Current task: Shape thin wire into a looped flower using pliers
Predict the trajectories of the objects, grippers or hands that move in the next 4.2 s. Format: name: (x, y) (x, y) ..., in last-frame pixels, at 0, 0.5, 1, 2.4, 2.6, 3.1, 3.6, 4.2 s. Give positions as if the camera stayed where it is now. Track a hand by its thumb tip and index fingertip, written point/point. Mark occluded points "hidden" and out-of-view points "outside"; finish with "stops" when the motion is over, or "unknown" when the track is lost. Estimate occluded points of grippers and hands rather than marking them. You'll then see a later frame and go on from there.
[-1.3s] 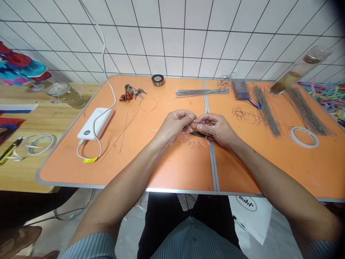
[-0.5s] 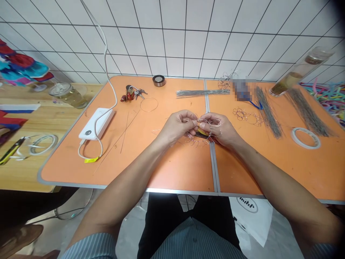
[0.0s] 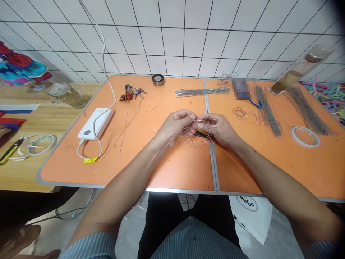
looped thin wire flower: (199, 131) (200, 129) (200, 130) (203, 135) (203, 138) (204, 135) (205, 136) (201, 137)
left hand: (198, 115)/(195, 119) (198, 123)/(195, 121) (198, 120)/(193, 121) (201, 121)/(195, 126) (203, 124)/(196, 128) (209, 122)/(199, 123) (206, 130)/(201, 132) (203, 126)/(198, 129)
right hand: (197, 125)/(197, 123) (197, 125)/(197, 123) (198, 124)/(197, 122) (196, 126)/(199, 127) (202, 125)/(200, 128) (203, 118)/(205, 126) (201, 124)/(206, 127) (203, 122)/(203, 125)

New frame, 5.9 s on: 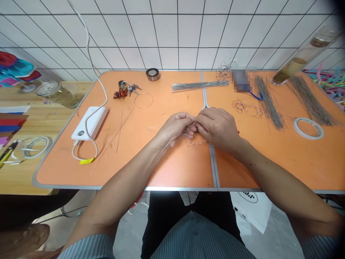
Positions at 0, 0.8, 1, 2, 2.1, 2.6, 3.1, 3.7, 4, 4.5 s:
looped thin wire flower: (193, 135) (200, 127) (201, 129) (198, 131) (199, 131) (199, 132) (199, 134) (199, 132) (198, 127) (187, 114)
left hand: (196, 120)/(193, 123) (200, 117)/(197, 118) (200, 119)/(198, 120) (201, 122)/(196, 125) (201, 122)/(197, 125) (205, 121)/(198, 123) (198, 119)/(196, 124) (199, 117)/(195, 119) (201, 114)/(194, 121) (185, 99)/(179, 109)
right hand: (200, 120)/(198, 127) (205, 117)/(203, 116) (202, 118)/(204, 122) (202, 123)/(204, 126) (202, 123)/(204, 126) (202, 122)/(204, 126) (199, 124)/(203, 128) (200, 120)/(204, 126) (212, 111)/(211, 115) (216, 140)/(214, 132)

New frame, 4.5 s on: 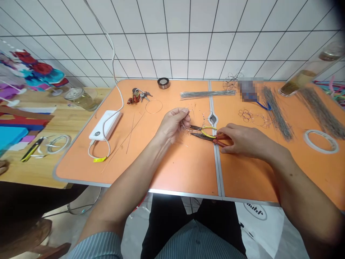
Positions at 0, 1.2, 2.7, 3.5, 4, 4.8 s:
looped thin wire flower: (194, 121) (196, 119) (196, 121) (201, 127) stops
left hand: (192, 107)/(187, 116) (186, 106)/(184, 111) (189, 110)/(189, 113) (196, 113)/(194, 117) (197, 112)/(194, 119) (196, 111)/(196, 114)
right hand: (221, 147)/(219, 139) (209, 133)/(213, 128) (204, 126)/(201, 133) (205, 122)/(204, 133) (205, 123)/(202, 134) (205, 123)/(202, 135)

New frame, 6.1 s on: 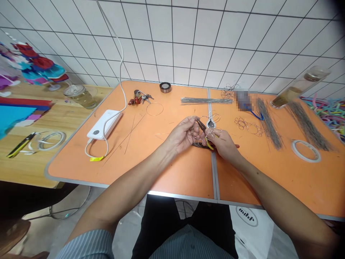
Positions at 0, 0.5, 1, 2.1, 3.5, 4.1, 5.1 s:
looped thin wire flower: (204, 128) (204, 128) (204, 128) (205, 130) (199, 144) stops
yellow-handled pliers: (205, 132) (206, 134) (205, 132) (206, 133) (215, 135) stops
left hand: (197, 118)/(198, 119) (196, 118)/(197, 119) (197, 117)/(198, 119) (198, 116)/(200, 120) (204, 127)/(201, 131) (207, 128)/(202, 133) (207, 129)/(199, 136)
right hand: (204, 129)/(204, 141) (204, 129)/(204, 139) (204, 129)/(201, 138) (204, 129)/(204, 140) (215, 135)/(213, 140) (213, 136)/(216, 143) (213, 135)/(218, 145)

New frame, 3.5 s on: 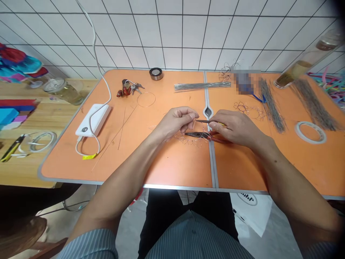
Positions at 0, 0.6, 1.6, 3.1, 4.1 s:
looped thin wire flower: (195, 133) (197, 133) (195, 133) (193, 126) (188, 102)
yellow-handled pliers: (212, 123) (214, 124) (213, 124) (217, 117) (221, 119)
left hand: (199, 115)/(196, 120) (202, 115)/(197, 121) (202, 116)/(194, 125) (194, 111)/(193, 114) (175, 101)/(173, 100)
right hand: (211, 123)/(211, 128) (210, 124)/(213, 131) (209, 123)/(216, 133) (206, 118)/(208, 125) (216, 142)/(215, 135)

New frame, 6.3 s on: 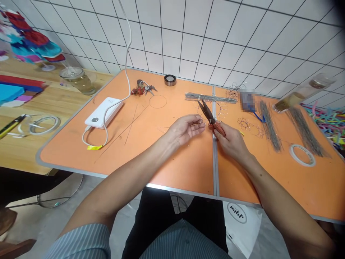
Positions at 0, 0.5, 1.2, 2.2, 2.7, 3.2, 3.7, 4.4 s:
looped thin wire flower: (210, 112) (212, 115) (214, 116) (212, 115) (211, 114) (210, 115) (209, 116) (210, 120)
red-handled pliers: (213, 122) (210, 125) (210, 124) (210, 125) stops
left hand: (200, 118)/(199, 117) (202, 122)/(202, 120) (202, 125)/(202, 124) (204, 124)/(203, 124) (203, 125)/(201, 125) (203, 126)/(201, 127) (204, 127)/(201, 128) (204, 117)/(200, 120)
right hand: (215, 130)/(209, 128) (214, 130)/(208, 125) (216, 129)/(211, 120) (212, 132)/(211, 132) (209, 132)/(210, 134) (206, 133)/(211, 137) (205, 132)/(213, 138) (206, 131)/(210, 136)

